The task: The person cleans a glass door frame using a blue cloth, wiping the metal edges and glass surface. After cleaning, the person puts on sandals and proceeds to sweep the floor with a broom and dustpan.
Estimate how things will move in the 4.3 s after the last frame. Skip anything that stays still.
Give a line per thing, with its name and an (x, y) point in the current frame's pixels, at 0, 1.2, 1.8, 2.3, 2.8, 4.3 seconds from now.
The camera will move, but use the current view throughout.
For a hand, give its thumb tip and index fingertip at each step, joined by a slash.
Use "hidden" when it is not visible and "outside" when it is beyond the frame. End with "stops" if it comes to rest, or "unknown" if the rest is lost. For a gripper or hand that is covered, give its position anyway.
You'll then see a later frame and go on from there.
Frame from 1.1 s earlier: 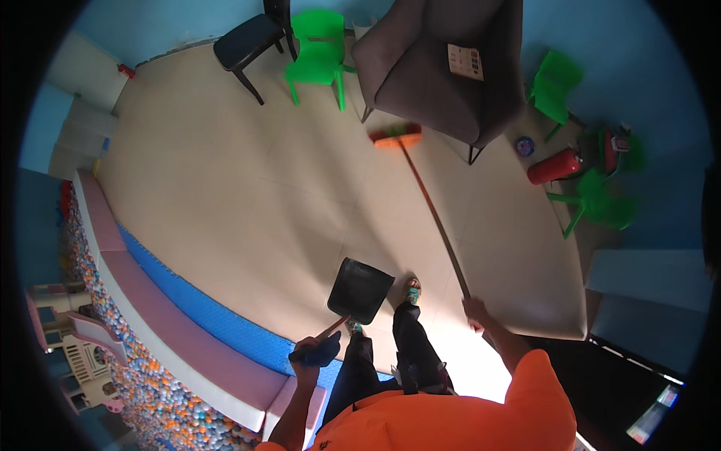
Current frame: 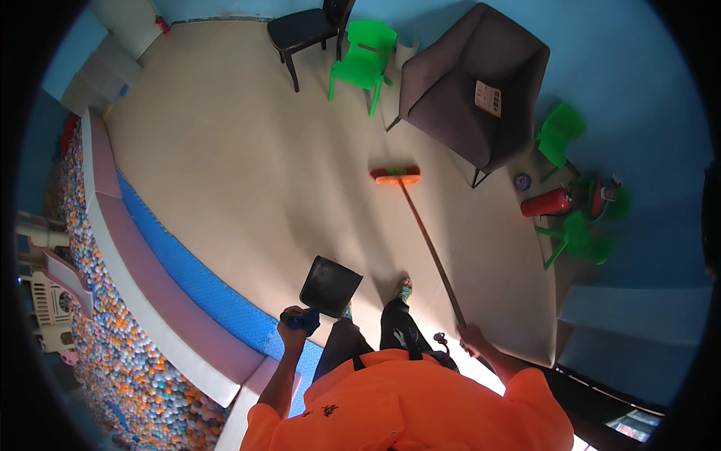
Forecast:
orange long-handled broom: (431, 249) (430, 282) (450, 250) (445, 302) (440, 286) (476, 310)
black long-handled dustpan: (330, 286) (298, 300) (332, 298) (359, 317) (373, 319) (384, 295)
blue cloth: (303, 321) (281, 328) (301, 328) (330, 350) (336, 350) (363, 327)
left hand: (305, 316)/(301, 313) (280, 322)/(279, 321) (303, 322)/(300, 320) (331, 345)/(327, 342) (335, 346)/(331, 342) (362, 323)/(362, 319)
right hand: (457, 326)/(462, 337) (461, 347)/(462, 367) (470, 313)/(471, 330) (472, 389)/(477, 395) (485, 356)/(487, 366) (487, 380)/(487, 386)

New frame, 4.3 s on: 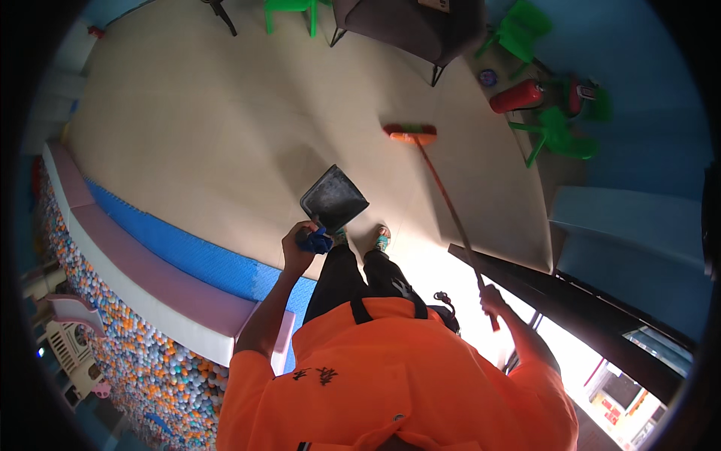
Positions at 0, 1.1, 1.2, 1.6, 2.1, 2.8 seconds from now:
orange long-handled broom: (451, 207) (403, 245) (413, 243) (440, 246) (446, 283) (425, 288)
black long-handled dustpan: (333, 200) (346, 179) (348, 181) (346, 182) (359, 202) hidden
blue cloth: (317, 240) (356, 208) (354, 206) (337, 213) (329, 200) hidden
left hand: (315, 236)/(313, 231) (350, 207)/(354, 193) (350, 206)/(353, 193) (330, 209)/(335, 200) (339, 192)/(341, 185) (351, 206)/(351, 203)
right hand: (478, 288)/(480, 295) (439, 325)/(447, 330) (456, 333)/(466, 337) (449, 307)/(453, 309) (445, 341)/(449, 347) (428, 322)/(437, 327)

